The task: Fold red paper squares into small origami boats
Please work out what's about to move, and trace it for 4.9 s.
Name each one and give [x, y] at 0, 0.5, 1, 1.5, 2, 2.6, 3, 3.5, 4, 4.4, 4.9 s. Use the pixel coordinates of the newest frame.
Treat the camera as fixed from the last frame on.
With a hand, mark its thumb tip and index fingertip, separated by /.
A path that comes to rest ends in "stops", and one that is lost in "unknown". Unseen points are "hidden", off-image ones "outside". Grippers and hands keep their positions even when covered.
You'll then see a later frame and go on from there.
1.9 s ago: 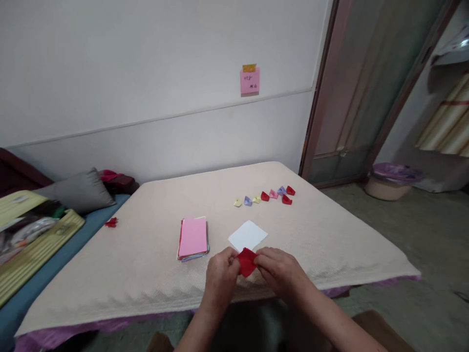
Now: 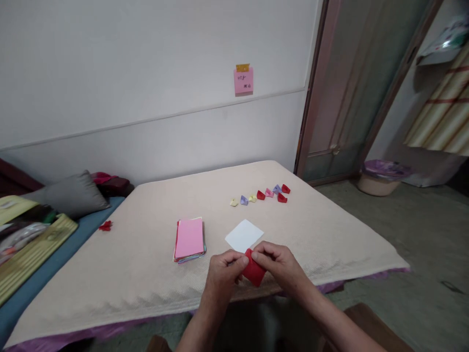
red origami paper: [254, 269] [253, 269] [250, 268] [252, 264] [248, 263] [248, 256] [247, 255] [246, 257] [245, 259] [248, 257] [251, 250]
left hand: [247, 257]/[251, 264] [249, 258]/[253, 265] [246, 257]/[247, 264] [248, 259]/[248, 261] [245, 259]/[244, 256] [241, 260]/[244, 256] [243, 261]/[242, 252] [248, 259]/[237, 241] [245, 256]/[236, 241] [243, 253]/[234, 239] [257, 265]/[247, 244]
right hand: [254, 253]/[256, 264] [252, 259]/[255, 266] [252, 266]/[248, 265] [254, 257]/[251, 260] [253, 257]/[253, 258] [259, 259]/[253, 256] [254, 258]/[254, 251] [250, 259]/[257, 248] [251, 256]/[256, 250] [252, 255]/[259, 247] [259, 250]/[266, 244]

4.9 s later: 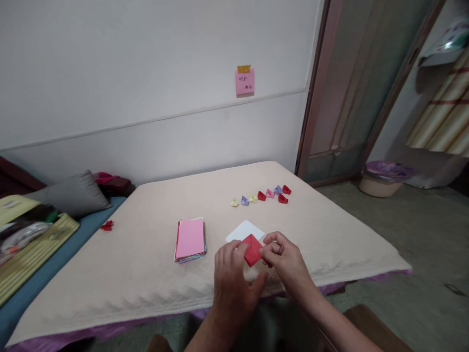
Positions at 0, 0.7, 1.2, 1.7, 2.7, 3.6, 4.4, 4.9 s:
red origami paper: [252, 250] [240, 250] [247, 254] [249, 258] [248, 262] [249, 262] [246, 257] [250, 257]
left hand: [258, 265]/[248, 244] [238, 250]/[234, 250] [252, 259]/[252, 252] [243, 252]/[248, 257] [248, 258]/[241, 249] [243, 259]/[244, 256] [249, 261]/[244, 247] [249, 258]/[253, 259]
right hand: [260, 250]/[267, 245] [248, 254]/[250, 251] [255, 253]/[256, 252] [254, 253]/[256, 253] [253, 257]/[255, 257] [261, 259]/[255, 258] [255, 253]/[257, 258] [254, 255]/[252, 258]

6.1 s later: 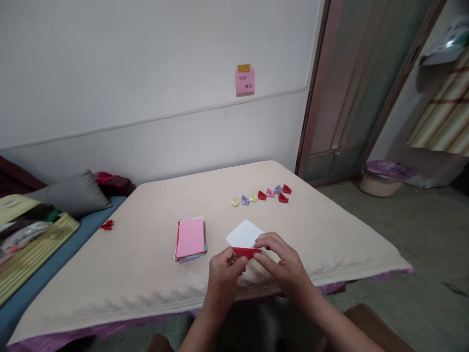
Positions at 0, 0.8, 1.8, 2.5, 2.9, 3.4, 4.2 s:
left hand: [248, 257]/[248, 261] [248, 261]/[253, 265] [244, 250]/[250, 248] [246, 256]/[244, 261] [246, 257]/[244, 247] [246, 258]/[246, 250] [257, 267]/[249, 245]
right hand: [258, 252]/[256, 251] [257, 256]/[254, 258] [257, 257]/[262, 265] [256, 256]/[257, 267] [259, 257]/[264, 261] [261, 256]/[263, 249] [258, 252]/[262, 248]

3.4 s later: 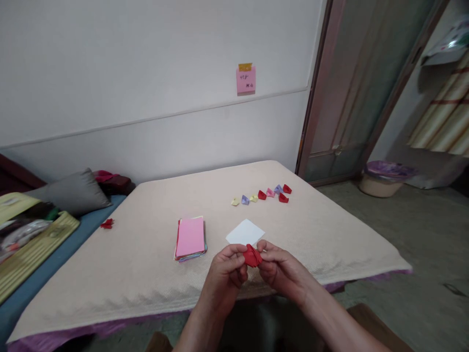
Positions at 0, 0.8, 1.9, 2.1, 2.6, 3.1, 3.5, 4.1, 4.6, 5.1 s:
left hand: [246, 258]/[246, 249] [257, 266]/[249, 245] [248, 255]/[249, 252] [247, 255]/[248, 253] [249, 256]/[252, 255] [249, 258]/[254, 258] [249, 257]/[254, 259] [247, 257]/[252, 261] [245, 255]/[248, 256] [249, 259]/[252, 257]
right hand: [261, 256]/[263, 249] [258, 252]/[262, 248] [257, 251]/[257, 250] [255, 253]/[254, 250] [254, 258]/[247, 252] [255, 260]/[247, 256] [257, 257]/[251, 258] [262, 254]/[261, 263] [267, 251]/[266, 259] [261, 256]/[259, 264]

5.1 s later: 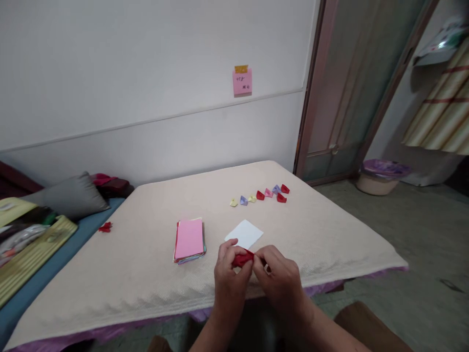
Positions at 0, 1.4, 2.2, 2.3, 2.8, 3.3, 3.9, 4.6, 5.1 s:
left hand: [247, 259]/[250, 257] [247, 260]/[251, 258] [249, 260]/[243, 241] [248, 260]/[241, 240] [245, 260]/[240, 238] [242, 258]/[240, 242] [238, 255]/[238, 244] [242, 256]/[241, 242] [237, 250]/[240, 246]
right hand: [259, 257]/[257, 264] [258, 257]/[256, 267] [257, 258]/[244, 251] [257, 258]/[244, 253] [251, 262]/[245, 256] [253, 257]/[248, 261] [251, 260]/[246, 265] [253, 255]/[247, 261] [254, 258]/[246, 246]

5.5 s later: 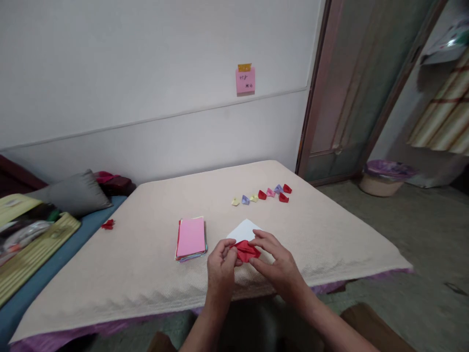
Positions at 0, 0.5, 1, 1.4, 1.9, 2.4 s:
red origami paper: [247, 251] [249, 255] [253, 251] [248, 256] [255, 266] [253, 264]
left hand: [237, 246]/[238, 242] [244, 250]/[244, 244] [256, 257]/[248, 246] [247, 253]/[244, 245] [253, 261]/[247, 247] [247, 260]/[245, 244]
right hand: [255, 255]/[250, 244] [257, 253]/[251, 255] [262, 250]/[258, 257] [260, 242]/[254, 250] [256, 258]/[252, 246] [256, 252]/[252, 243]

